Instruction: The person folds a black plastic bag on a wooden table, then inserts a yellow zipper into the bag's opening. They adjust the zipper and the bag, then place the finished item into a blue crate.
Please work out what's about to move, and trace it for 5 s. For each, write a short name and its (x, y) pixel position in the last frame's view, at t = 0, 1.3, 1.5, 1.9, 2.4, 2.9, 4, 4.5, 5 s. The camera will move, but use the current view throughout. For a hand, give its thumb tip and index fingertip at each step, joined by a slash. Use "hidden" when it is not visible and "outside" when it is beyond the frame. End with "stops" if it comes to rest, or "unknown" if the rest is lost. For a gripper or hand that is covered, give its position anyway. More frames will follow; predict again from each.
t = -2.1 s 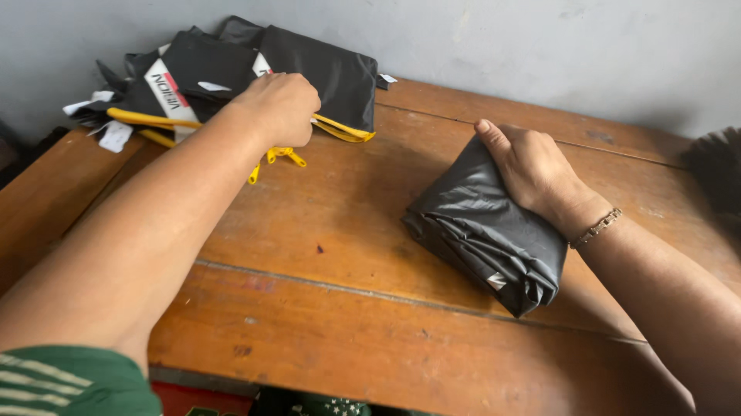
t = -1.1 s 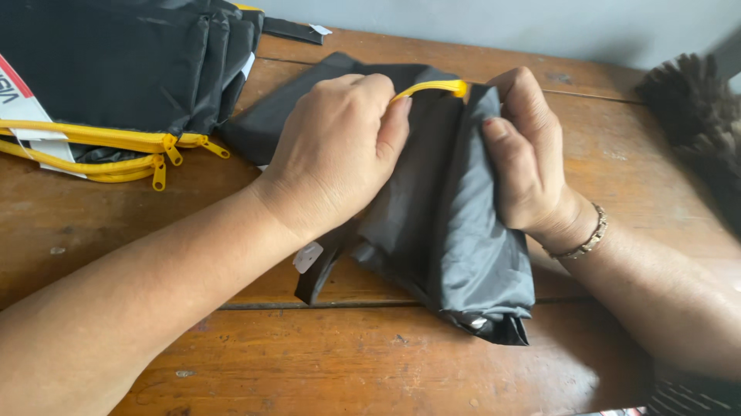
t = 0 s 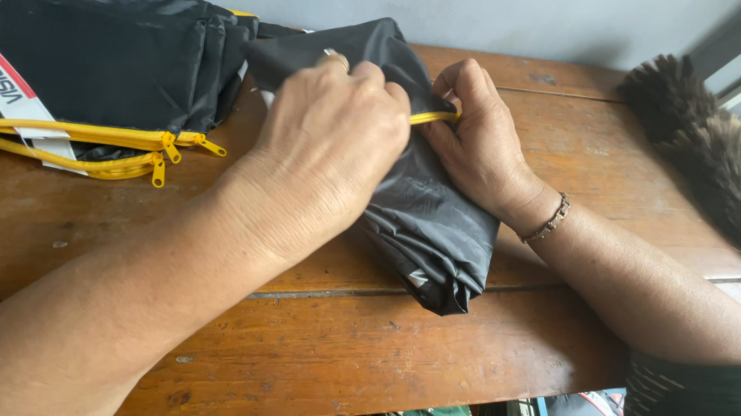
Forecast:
folded black plastic bundle: (428, 214) (430, 159) (424, 163) (404, 97) (382, 85) (408, 141) (469, 213) (501, 228) (481, 225)
black pouch with yellow zipper: (342, 58) (444, 33) (442, 30) (473, 27) (474, 31) (484, 45) (529, 69) (444, 19) (457, 46)
left hand: (367, 126)/(377, 128) (402, 112)/(419, 95) (447, 139)/(428, 118) (414, 137)/(385, 65) (394, 107)/(360, 49) (376, 59)/(374, 72) (482, 157)/(453, 56) (529, 167)/(525, 105) (466, 153)/(434, 111)
right hand: (428, 123)/(441, 106) (496, 78)/(516, 87) (500, 77)/(514, 86) (478, 107)/(476, 89) (447, 101)/(456, 125) (501, 36)/(496, 67) outside/(584, 53) (520, 55)/(478, 55) (545, 184)/(541, 147)

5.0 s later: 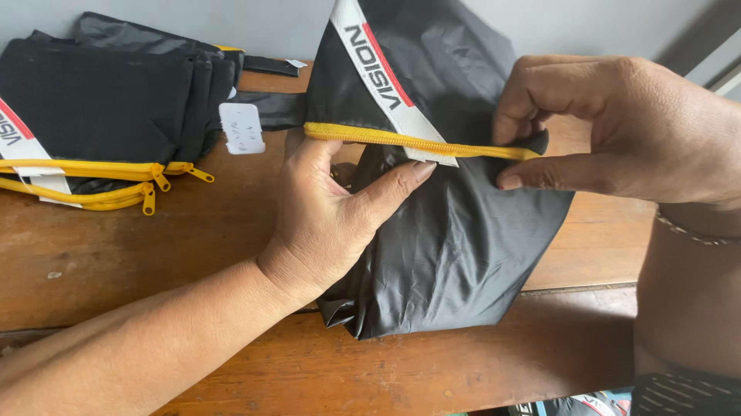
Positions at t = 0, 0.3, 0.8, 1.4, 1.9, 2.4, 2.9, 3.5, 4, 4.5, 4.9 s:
folded black plastic bundle: (446, 237) (426, 209) (389, 133) (502, 179) (532, 157) (442, 198) (417, 238) (405, 246) (384, 220) (380, 219) (379, 215)
black pouch with yellow zipper: (411, 75) (399, 80) (320, 15) (324, 114) (330, 113) (261, 137) (270, 120) (310, 91) (356, 103) stops
left hand: (426, 171)/(394, 134) (406, 148)/(377, 125) (337, 96)/(292, 79) (410, 219)/(375, 225) (373, 188)/(354, 183) (384, 112)/(376, 137) (392, 124)/(380, 132) (374, 176)/(375, 164) (302, 146)/(298, 140) (273, 168)/(279, 161) (270, 148)/(270, 141)
right hand: (508, 195)/(500, 161) (545, 185)/(516, 101) (441, 118)/(394, 117) (509, 154)/(483, 143) (567, 137)/(536, 116) (454, 181)/(427, 157) (412, 221)/(397, 187) (390, 210)/(386, 104) (386, 181)/(390, 146) (393, 180)/(388, 139) (397, 176)/(395, 134)

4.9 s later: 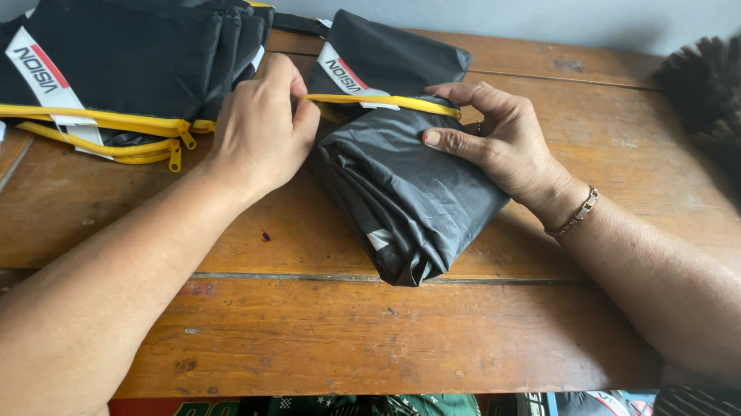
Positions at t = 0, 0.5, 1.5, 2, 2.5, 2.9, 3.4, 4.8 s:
folded black plastic bundle: (405, 187) (399, 184) (449, 152) (487, 197) (516, 217) (498, 214) (408, 192) (419, 255)
black pouch with yellow zipper: (391, 64) (397, 46) (337, 68) (265, 88) (279, 94) (258, 124) (186, 185) (225, 213)
left hand: (298, 110)/(298, 103) (309, 97)/(301, 94) (378, 100)/(373, 69) (423, 120)/(393, 109) (454, 126)/(419, 112) (406, 168)/(400, 119) (326, 169)/(320, 165) (307, 302)/(289, 298)
right hand: (427, 147)/(429, 101) (437, 132)/(442, 92) (485, 95)/(444, 78) (492, 174)/(472, 163) (461, 237)/(541, 156) (467, 196)/(525, 152) (420, 222)/(447, 190) (329, 301)/(324, 284)

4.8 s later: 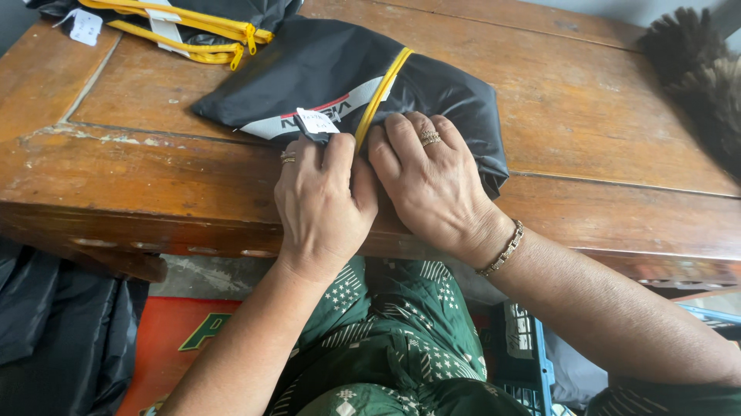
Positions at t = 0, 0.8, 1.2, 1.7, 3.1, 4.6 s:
folded black plastic bundle: (457, 110) (467, 82) (457, 125) (511, 103) (530, 189) (482, 194)
black pouch with yellow zipper: (307, 81) (295, 45) outside (560, 9) (526, 33) (489, 46)
left hand: (358, 169)/(346, 163) (394, 186)/(389, 168) (449, 130)/(419, 44) (524, 143)/(534, 124) (499, 186)/(508, 129) (451, 180)/(452, 104)
right hand: (386, 148)/(380, 141) (404, 129)/(409, 120) (451, 97)/(493, 75) (542, 109)/(579, 89) (600, 165)/(607, 146) (616, 122)/(615, 140)

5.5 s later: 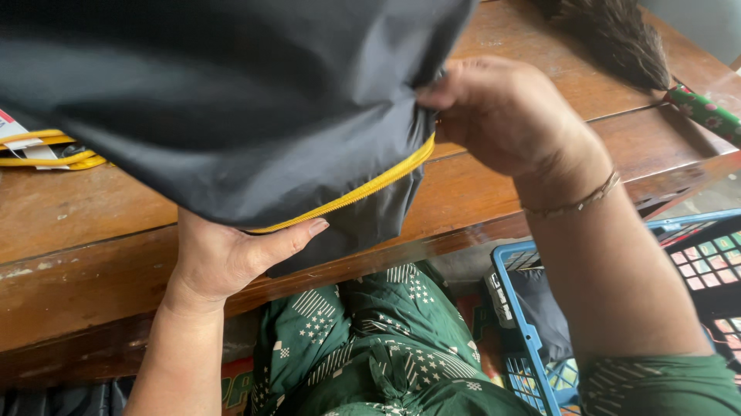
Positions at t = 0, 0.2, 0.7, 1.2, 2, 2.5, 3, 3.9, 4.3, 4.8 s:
folded black plastic bundle: (353, 222) (358, 218) (359, 215) (339, 201) (310, 210) (291, 197) (295, 201) (292, 220) (293, 236) (306, 253)
black pouch with yellow zipper: (255, 104) (251, 105) (266, 102) (237, 100) (272, 91) (246, 82) (239, 84) (243, 94) (251, 108) (279, 124)
left hand: (320, 228)/(285, 174) (319, 230)/(293, 183) (319, 231)/(303, 185) (309, 215)/(270, 157) (294, 195)/(230, 129) (263, 174)/(206, 111) (267, 184)/(189, 113) (254, 210)/(178, 142) (254, 231)/(219, 197) (264, 248)/(232, 196)
right hand: (426, 113)/(398, 114) (438, 84)/(400, 109) (391, 99)/(356, 82) (383, 93)/(381, 92) (388, 136)/(370, 116) (381, 139)/(355, 125) (379, 141)/(387, 124) (375, 150)/(379, 125) (369, 187)/(345, 124) (362, 206)/(354, 177)

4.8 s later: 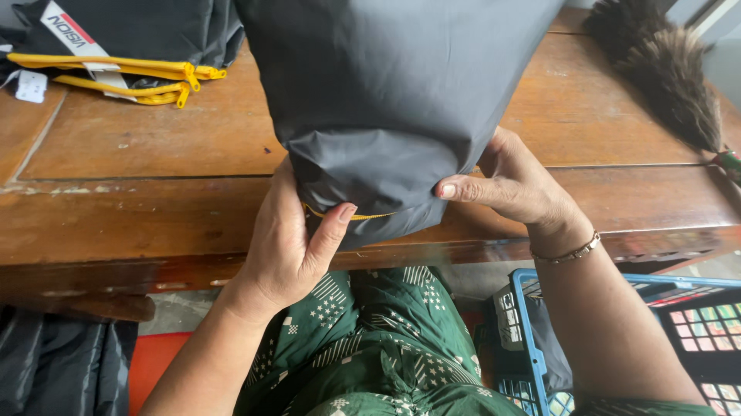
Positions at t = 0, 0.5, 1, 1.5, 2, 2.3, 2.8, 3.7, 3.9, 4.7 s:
folded black plastic bundle: (382, 228) hidden hidden hidden (390, 175) (390, 174) (382, 172) (366, 180) (358, 180) (369, 180)
black pouch with yellow zipper: (388, 98) (395, 100) (391, 119) (373, 110) (371, 95) (371, 91) (368, 88) (374, 87) (386, 84) (370, 82)
left hand: (343, 214)/(321, 158) (395, 228)/(350, 149) (374, 245)/(325, 139) (369, 228)/(309, 141) (383, 212)/(329, 140) (376, 206)/(328, 144) (367, 205)/(319, 140) (406, 216)/(392, 182) (400, 210)/(386, 168) (394, 186)/(382, 183)
right hand: (439, 195)/(432, 166) (457, 216)/(446, 149) (419, 220)/(406, 167) (415, 193)/(399, 151) (473, 188)/(464, 129) (443, 222)/(439, 156) (475, 190)/(463, 151) (442, 182)/(427, 163) (442, 187)/(429, 196) (415, 152)/(426, 156)

